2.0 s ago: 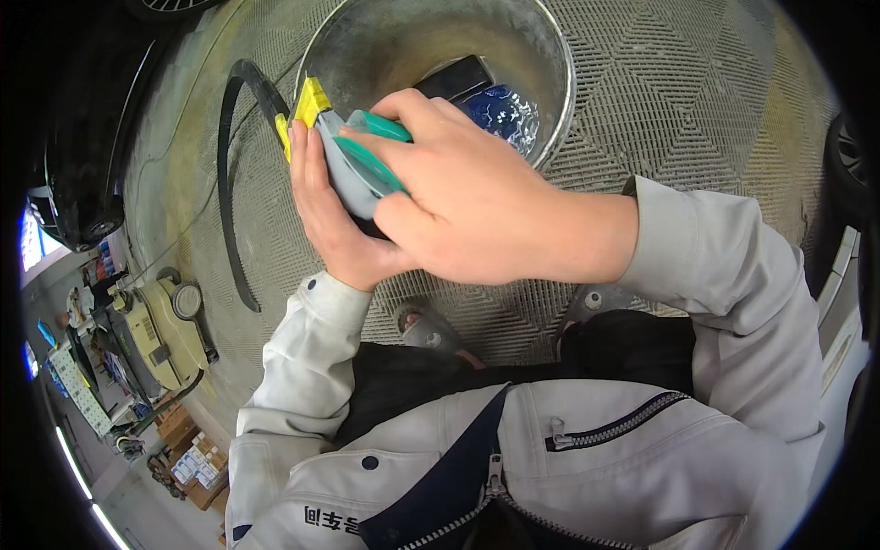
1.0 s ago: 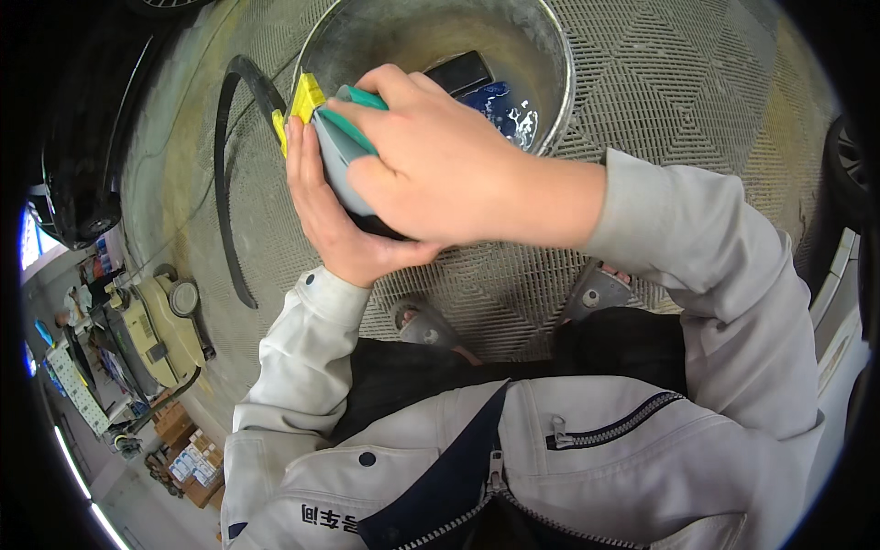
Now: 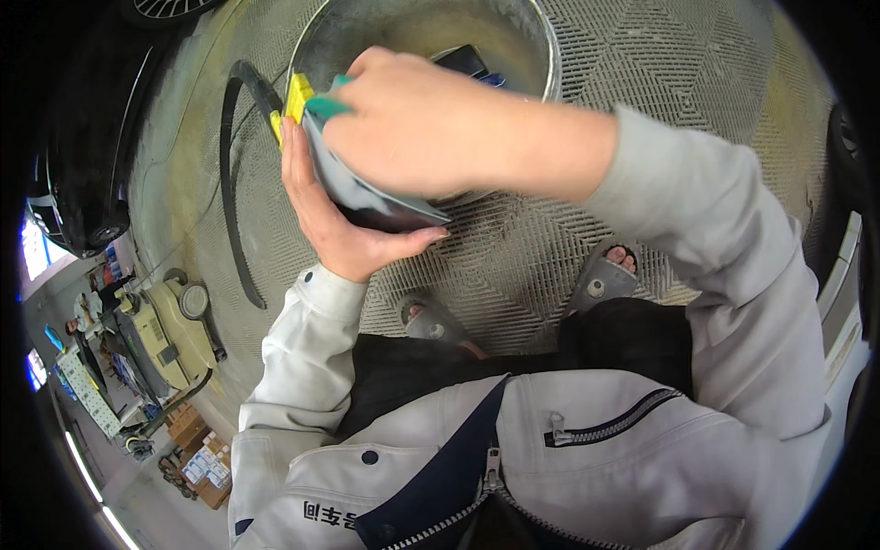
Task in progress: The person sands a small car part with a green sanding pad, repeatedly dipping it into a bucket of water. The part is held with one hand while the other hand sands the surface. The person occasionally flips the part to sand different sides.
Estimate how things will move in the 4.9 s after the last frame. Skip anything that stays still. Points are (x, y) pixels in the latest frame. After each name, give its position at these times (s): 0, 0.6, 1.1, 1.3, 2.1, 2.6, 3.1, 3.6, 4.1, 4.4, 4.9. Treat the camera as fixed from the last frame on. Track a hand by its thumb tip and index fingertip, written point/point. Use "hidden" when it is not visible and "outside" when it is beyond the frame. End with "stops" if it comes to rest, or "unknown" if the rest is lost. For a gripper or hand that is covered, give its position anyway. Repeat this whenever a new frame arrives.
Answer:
curved black car trim with gray primed end and yellow tape: (325, 151) (328, 137) (310, 120) (316, 117) (313, 176) (259, 363) (264, 378) (273, 379) (284, 377) (276, 370) (263, 352)
green perforated sanding pad: (327, 104) (441, 94) (434, 100) (424, 104) (405, 145) (253, 304) (291, 345) (268, 345) (289, 346) (299, 304) (346, 281)
left hand: (444, 228)/(296, 128) (426, 227)/(373, 145) (433, 241)/(411, 169) (419, 232)/(342, 109) (274, 95)/(300, 110) (180, 296)/(224, 260) (189, 318)/(234, 267) (208, 320)/(246, 268) (227, 300)/(255, 270) (212, 303)/(248, 264) (190, 314)/(238, 261)
right hand: (358, 140)/(357, 120) (395, 67)/(376, 77) (380, 78)/(361, 69) (375, 74)/(344, 92) (383, 136)/(319, 105) (287, 339)/(202, 278) (299, 324)/(247, 333) (296, 315)/(262, 324) (293, 323)/(263, 319) (306, 302)/(247, 298) (361, 299)/(290, 354)

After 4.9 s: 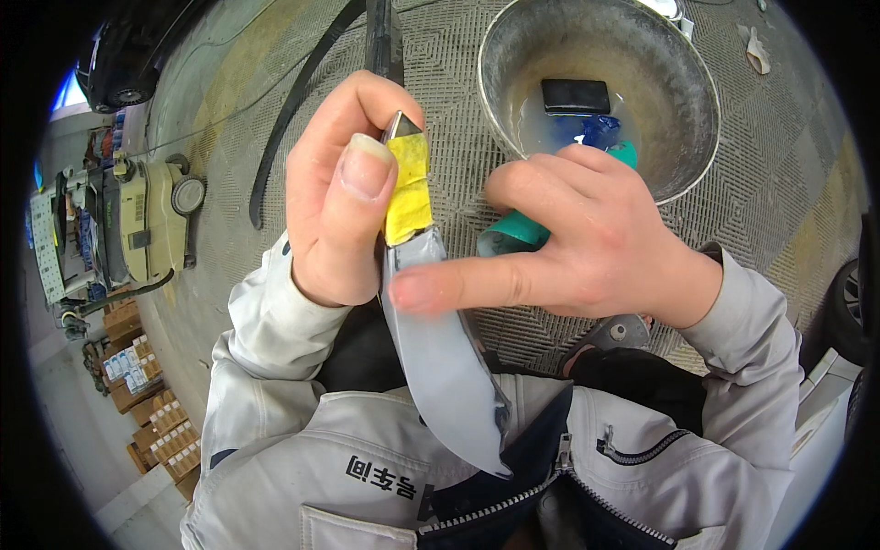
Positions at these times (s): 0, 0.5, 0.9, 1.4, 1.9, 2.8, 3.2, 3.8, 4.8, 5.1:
curved black car trim with gray primed end and yellow tape: (421, 267) (423, 275) (430, 274) (440, 271) (441, 269) (513, 256) (524, 249) (530, 243) (532, 236) (536, 239)
green perforated sanding pad: (520, 231) (593, 191) (580, 171) (628, 160) (614, 160) (642, 249) (649, 264) (660, 241) (656, 242) (661, 236)
left hand: (372, 163)/(411, 147) (374, 144)/(415, 131) (389, 145)/(424, 134) (405, 142)/(434, 131) (413, 140)/(439, 138) (543, 154)/(517, 172) (555, 128)/(543, 162) (579, 118)/(547, 165) (586, 106)/(564, 155) (593, 107)/(566, 156)
right hand: (505, 256)/(414, 283) (571, 205)/(523, 113) (591, 183)/(528, 73) (590, 174)/(543, 86) (611, 149)/(552, 114) (589, 230)/(575, 200) (619, 239)/(607, 188) (605, 204)/(601, 189) (615, 225)/(624, 187) (609, 225)/(627, 199)

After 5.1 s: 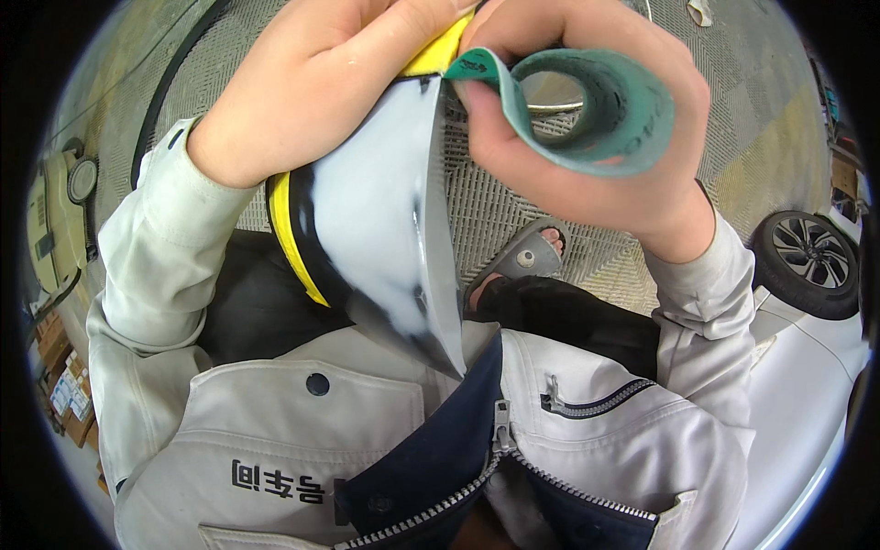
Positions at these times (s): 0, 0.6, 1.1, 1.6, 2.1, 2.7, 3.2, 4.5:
curved black car trim with gray primed end and yellow tape: (400, 137) (385, 124) (387, 125) (393, 121) (394, 129) (365, 119) (357, 138) (386, 126)
green perforated sanding pad: (577, 110) (599, 84) (622, 113) (615, 93) (585, 90) (582, 74) (527, 76) (606, 96)
left hand: outside/(442, 35) outside/(423, 26) outside outside/(482, 12) outside/(443, 31) outside/(408, 1) (357, 25)/outside outside/(443, 21)
right hand: (493, 95)/(521, 58) (501, 92)/(520, 45) (514, 87)/(527, 38) (515, 160)/(525, 29) (486, 91)/(517, 46) (507, 85)/(533, 48) (485, 80)/(499, 42) (544, 101)/(578, 71)

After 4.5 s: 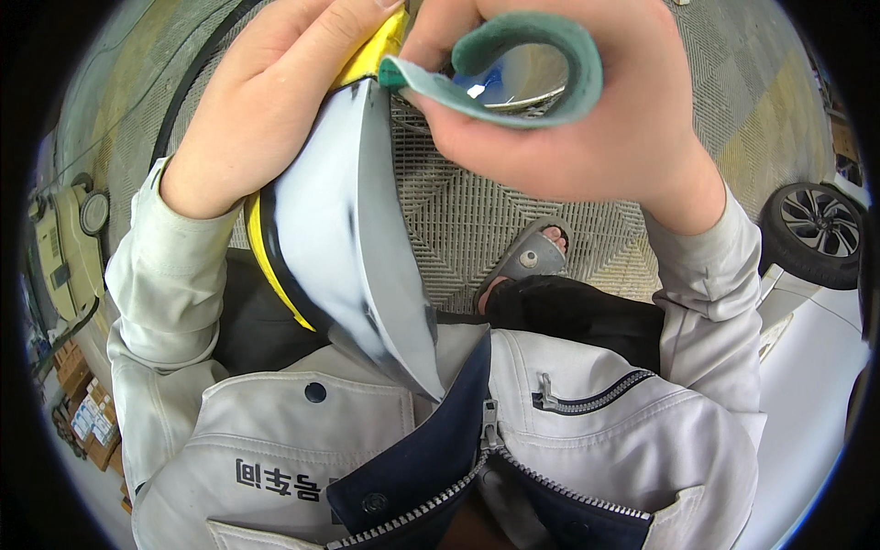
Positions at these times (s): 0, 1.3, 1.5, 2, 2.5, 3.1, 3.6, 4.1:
curved black car trim with gray primed end and yellow tape: (346, 144) (341, 136) (344, 138) (369, 156) (330, 165) (335, 194) (331, 182) (333, 186)
green perforated sanding pad: (509, 77) (533, 66) (506, 60) outside (470, 103) (455, 165) (460, 129) (425, 182)
left hand: outside/(386, 40) outside/(390, 35) (334, 18)/(362, 19) (415, 20)/(399, 54) (314, 5)/(343, 51) (224, 50)/(296, 74) (214, 55)/(296, 71) (238, 51)/(307, 71)
right hand: (457, 97)/(465, 61) (447, 97)/(450, 51) (445, 95)/(450, 48) (467, 93)/(483, 52) (433, 110)/(428, 75) (443, 138)/(340, 139) (438, 165)/(401, 77) (419, 146)/(369, 100)

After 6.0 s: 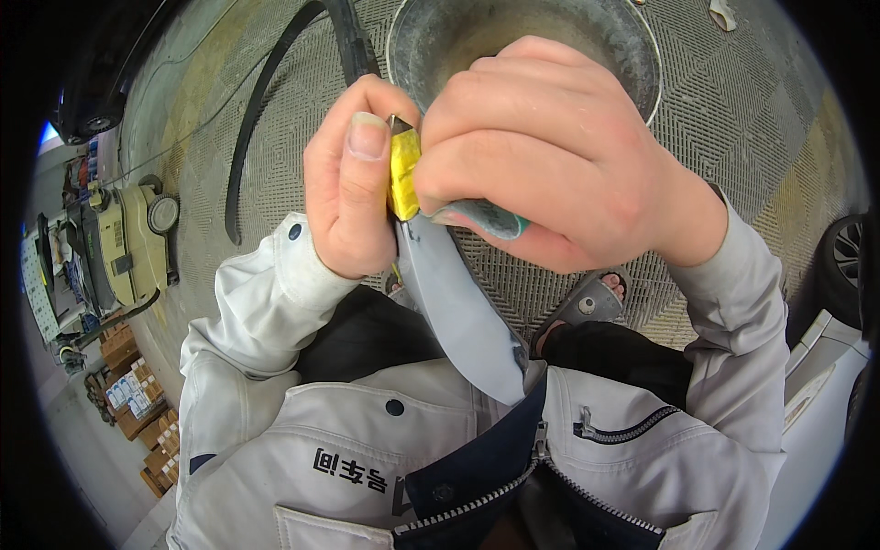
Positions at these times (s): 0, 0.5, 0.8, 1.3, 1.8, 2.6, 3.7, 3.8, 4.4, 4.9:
curved black car trim with gray primed end and yellow tape: (429, 253) (433, 258) (437, 251) (440, 250) (437, 250) (430, 256) (439, 215) (445, 209) (450, 203) (439, 225)
green perforated sanding pad: (487, 219) (470, 218) (490, 198) (489, 205) (486, 212) (479, 212) (507, 203) (521, 229) (498, 148) (566, 152)
left hand: (363, 115)/(414, 138) (384, 117)/(426, 135) (385, 115)/(425, 136) (395, 114)/(431, 136) (377, 114)/(418, 137) (346, 118)/(408, 135) (383, 84)/(424, 104) (395, 81)/(431, 104) (417, 78)/(444, 99) (376, 87)/(422, 114)
right hand: (453, 205)/(441, 184) (447, 210)/(432, 194) (475, 191)/(458, 178) (457, 203)/(453, 189) (473, 192)/(462, 172) (482, 197)/(462, 183) (505, 208)/(474, 165) (520, 216)/(483, 168) (520, 220)/(498, 166) (534, 138)/(504, 102)

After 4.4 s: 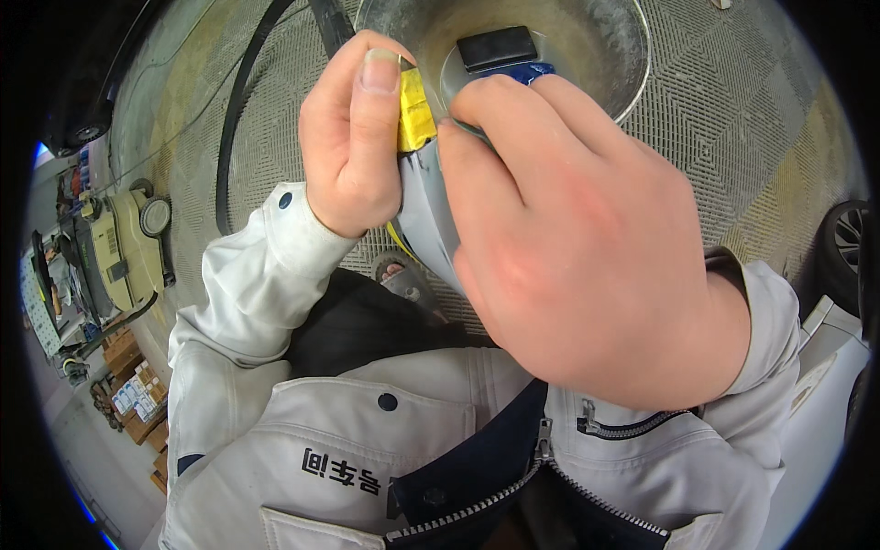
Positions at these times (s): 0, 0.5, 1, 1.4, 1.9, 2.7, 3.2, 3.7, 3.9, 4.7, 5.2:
curved black car trim with gray primed end and yellow tape: (424, 192) (411, 216) (415, 217) (419, 222) (422, 223) (421, 223) (414, 219) (413, 229) stops
green perforated sanding pad: (470, 131) (544, 131) (511, 169) (421, 174) (439, 178) (469, 184) (478, 168) (469, 186) hidden hidden hidden
left hand: (379, 63)/(414, 82) (333, 77)/(390, 100) (345, 73)/(395, 98) (354, 76)/(401, 103) (366, 75)/(408, 98) (356, 79)/(400, 103) (347, 81)/(397, 104) (349, 86)/(395, 108) (341, 86)/(389, 109) (345, 86)/(394, 104) (352, 77)/(398, 100)
right hand: (499, 208)/(470, 150) (506, 118)/(471, 80) (485, 172)/(464, 146) (461, 173)/(450, 151) (464, 176)/(446, 157) (451, 177)/(437, 157) (472, 159)/(464, 144) (446, 178)/(434, 160) (448, 175)/(432, 164) (475, 164)/(458, 165) (435, 183)/(413, 171)

